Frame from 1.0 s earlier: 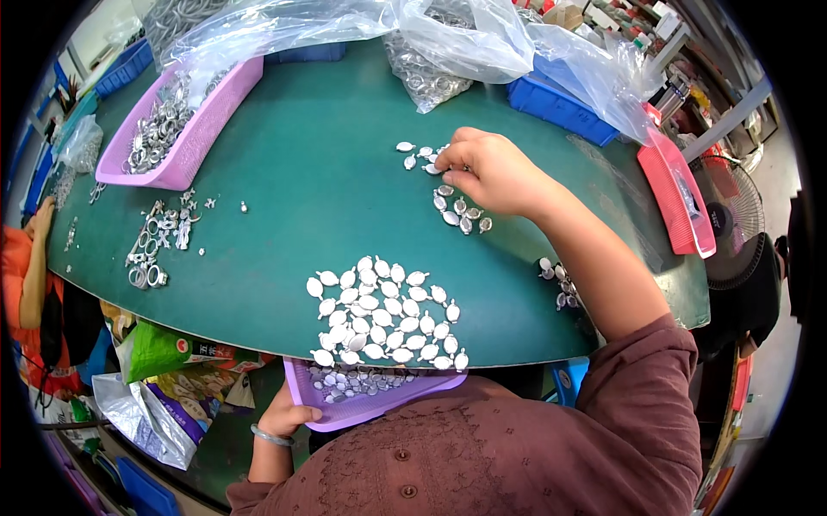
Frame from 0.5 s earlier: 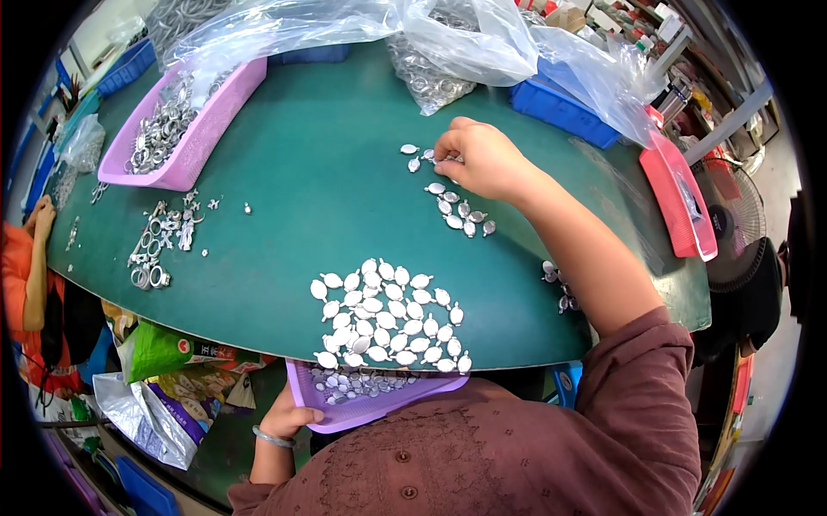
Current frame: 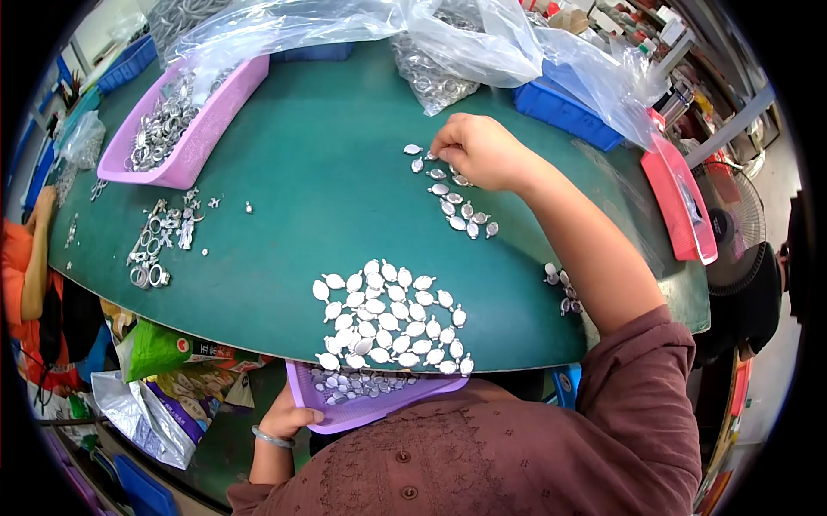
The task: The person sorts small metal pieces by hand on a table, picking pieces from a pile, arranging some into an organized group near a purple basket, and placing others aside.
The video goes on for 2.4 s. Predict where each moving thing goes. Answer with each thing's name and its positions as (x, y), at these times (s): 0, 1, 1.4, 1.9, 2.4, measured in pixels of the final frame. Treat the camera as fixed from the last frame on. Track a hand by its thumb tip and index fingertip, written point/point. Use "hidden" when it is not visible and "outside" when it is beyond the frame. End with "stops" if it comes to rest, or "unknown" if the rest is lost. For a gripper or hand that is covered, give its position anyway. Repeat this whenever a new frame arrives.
small oval silver metal piece: (412, 150) (412, 153) (414, 153) (403, 198) (403, 198)
right hand: (446, 158)/(440, 157) (418, 149)/(413, 147) (442, 143)/(411, 148) (458, 176)/(436, 177) (452, 202)/(433, 196)

